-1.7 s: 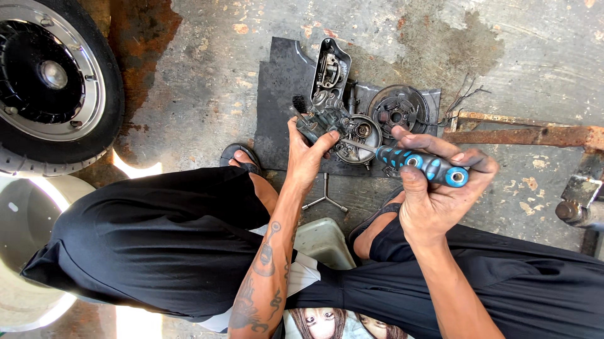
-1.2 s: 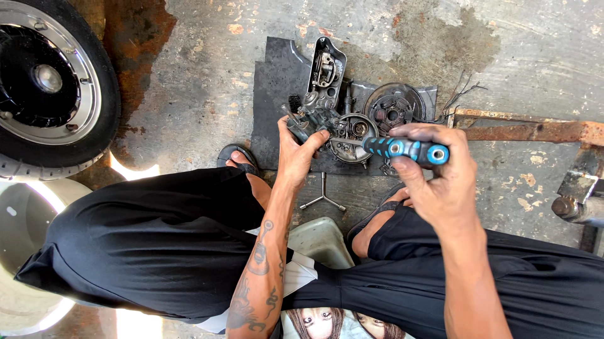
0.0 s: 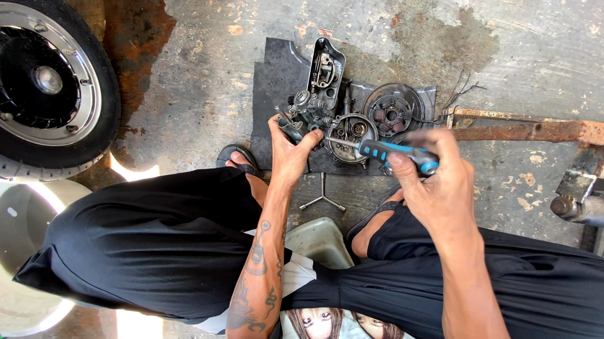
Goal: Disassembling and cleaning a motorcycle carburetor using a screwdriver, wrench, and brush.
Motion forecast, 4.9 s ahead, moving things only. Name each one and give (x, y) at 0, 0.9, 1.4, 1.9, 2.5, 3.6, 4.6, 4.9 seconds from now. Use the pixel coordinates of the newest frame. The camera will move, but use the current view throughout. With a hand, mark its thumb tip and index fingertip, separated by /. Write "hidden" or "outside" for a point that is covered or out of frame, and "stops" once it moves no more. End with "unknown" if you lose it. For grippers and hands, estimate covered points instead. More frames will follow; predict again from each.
blue and black screwdriver: (382, 153) (382, 150) (383, 152) (379, 149) (378, 150) (385, 150) (375, 153) (372, 161)
right hand: (392, 154)/(411, 160) (396, 162)/(413, 147) (385, 162)/(415, 165) (393, 166)/(403, 144) (394, 167)/(404, 142) (390, 153)/(403, 151) (386, 172)/(396, 154) (379, 179)/(385, 153)

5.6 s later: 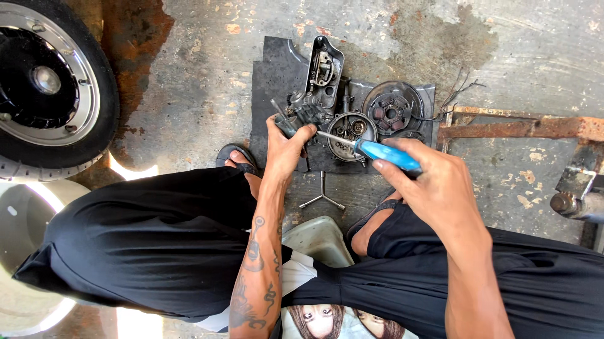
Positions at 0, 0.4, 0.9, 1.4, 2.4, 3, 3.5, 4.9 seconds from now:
blue and black screwdriver: (370, 150) (370, 158) (369, 156) (372, 155) (368, 156) (365, 158) (381, 145) (371, 154)
left hand: (314, 125)/(290, 116) (315, 133)/(295, 126) (315, 132)/(296, 128) (317, 131)/(295, 124) (316, 128)/(292, 118) (311, 133)/(287, 122) (311, 128)/(293, 124) (315, 133)/(293, 122)
right hand: (381, 163)/(389, 146) (387, 171)/(381, 146) (386, 170)/(388, 150) (396, 145)/(391, 151) (393, 150)/(390, 152) (368, 161)/(377, 161) (392, 166)/(397, 141) (384, 174)/(385, 148)

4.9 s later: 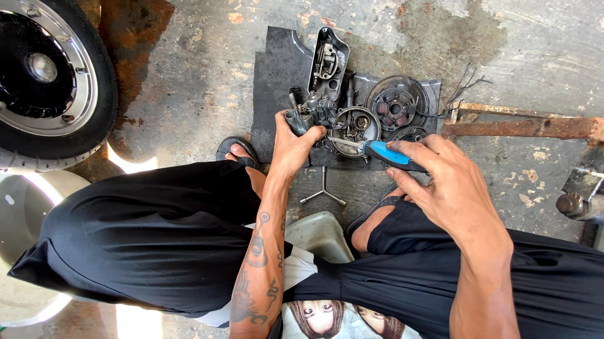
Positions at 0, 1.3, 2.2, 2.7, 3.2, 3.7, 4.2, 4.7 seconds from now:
grey metal carburetor body: (311, 115) (303, 111) (303, 110) (289, 111) (286, 114) (289, 116) (274, 119) (277, 119)
blue and black screwdriver: (378, 153) (372, 156) (368, 160) (338, 173) (331, 179) (334, 182) (343, 167) (333, 171)
left hand: (321, 129)/(297, 117) (317, 121)/(292, 115) (315, 126)/(291, 108) (297, 113)/(279, 111) (292, 116)/(272, 112) (296, 117)/(275, 112) (277, 116)/(265, 113) (283, 123)/(265, 115)
right hand: (392, 174)/(394, 147) (378, 166)/(384, 151) (379, 182)/(385, 156) (344, 191)/(353, 170) (335, 199)/(342, 174) (338, 196)/(345, 179) (349, 185)/(352, 170) (338, 188)/(342, 171)

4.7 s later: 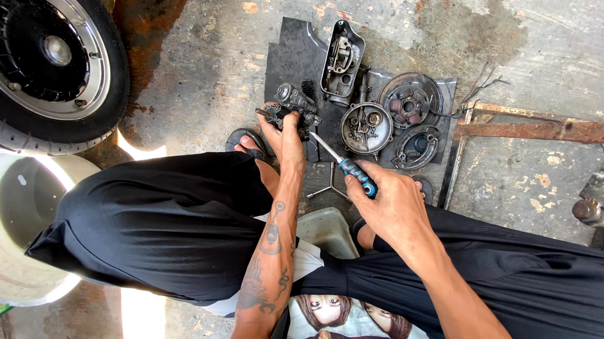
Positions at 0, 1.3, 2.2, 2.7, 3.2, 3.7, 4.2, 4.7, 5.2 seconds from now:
blue and black screwdriver: (345, 165) (341, 168) (340, 170) (344, 164) (346, 165) (347, 164) (334, 148) (319, 169) (319, 169)
left hand: (295, 115)/(278, 106) (292, 122)/(274, 106) (289, 118)/(269, 101) (293, 91)/(282, 101) (302, 96)/(286, 101) (302, 97)/(284, 98) (285, 101)/(258, 111) (288, 114)/(268, 102) (286, 121)/(267, 113)
right hand: (351, 182)/(354, 165) (345, 178)/(346, 164) (352, 169)/(343, 182) (353, 182)/(356, 161) (353, 183)/(355, 159) (352, 174)/(354, 157) (329, 157)/(341, 152) (319, 124)/(306, 137) (309, 154)/(305, 160)

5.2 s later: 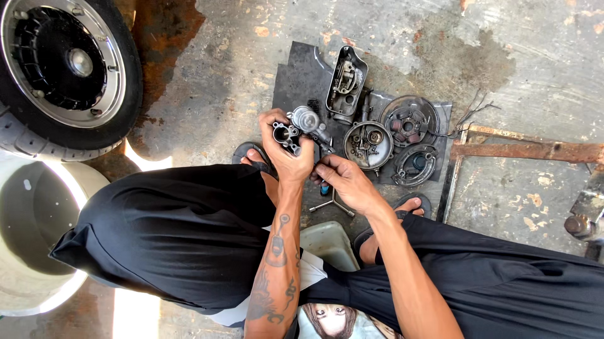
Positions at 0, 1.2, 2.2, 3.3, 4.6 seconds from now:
grey metal carburetor body: (300, 131) (307, 132) (307, 133) (317, 126) (338, 136)
left hand: (301, 134)/(284, 126) (310, 141)/(291, 130) (309, 140)/(290, 130) (323, 134)/(306, 119) (313, 114)/(317, 126)
right hand: (318, 166)/(314, 171) (316, 171)/(318, 189) (325, 171)/(323, 191) (331, 164)/(334, 149) (342, 145)/(352, 120)

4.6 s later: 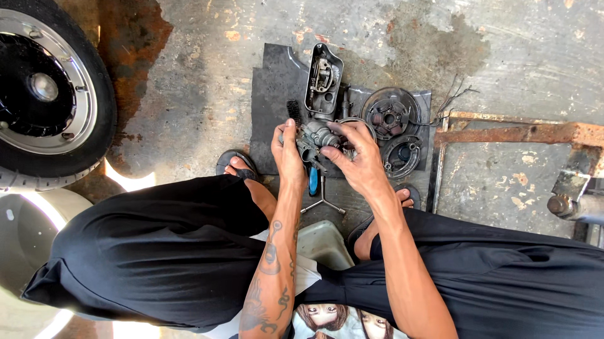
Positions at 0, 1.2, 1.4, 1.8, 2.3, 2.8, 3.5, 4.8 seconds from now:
grey metal carburetor body: (316, 141) (266, 145) (269, 148) (267, 148) (273, 149) (278, 148) (279, 147) (267, 157)
blue and black screwdriver: (313, 176) (313, 176) (310, 179) (306, 146) (333, 168) (331, 180) (317, 178) (328, 180)
left hand: (290, 121)/(295, 132) (239, 138)/(250, 127) (242, 140)/(251, 130) (238, 139)/(246, 129) (253, 139)/(259, 127) (260, 137)/(266, 126) (266, 136)/(272, 124) (245, 146)/(255, 136)
right hand: (320, 150)/(328, 124) (309, 183)/(328, 170) (311, 185)/(323, 176) (321, 152)/(321, 151) (356, 180)/(358, 153) (347, 191)/(343, 169) (333, 190)/(328, 168) (327, 203)/(324, 192)

